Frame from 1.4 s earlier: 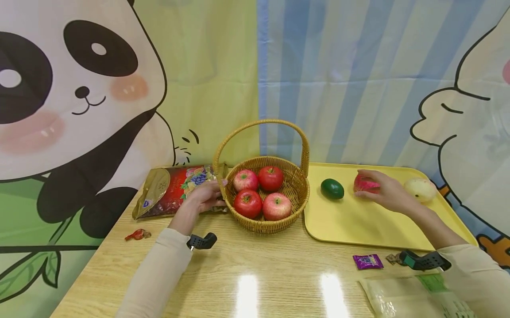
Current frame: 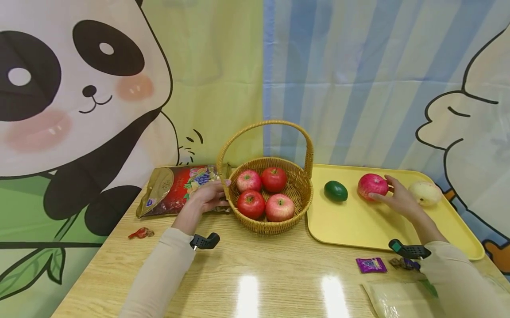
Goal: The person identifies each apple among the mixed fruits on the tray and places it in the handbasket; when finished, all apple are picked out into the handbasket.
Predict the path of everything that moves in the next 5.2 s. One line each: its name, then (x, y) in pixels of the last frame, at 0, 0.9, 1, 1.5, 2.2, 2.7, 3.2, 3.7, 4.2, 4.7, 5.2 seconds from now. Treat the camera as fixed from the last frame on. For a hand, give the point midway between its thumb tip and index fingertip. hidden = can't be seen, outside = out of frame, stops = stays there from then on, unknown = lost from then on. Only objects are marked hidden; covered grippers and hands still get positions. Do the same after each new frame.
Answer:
magenta-red apple: (372, 186) (372, 187) (372, 186) (371, 186) (362, 181) (352, 179) (341, 180) (322, 181) (306, 183) (297, 185) (295, 184)
right hand: (378, 184) (376, 187) (376, 187) (375, 186) (366, 182) (356, 180) (343, 181) (324, 182) (307, 184) (298, 186) (295, 185)

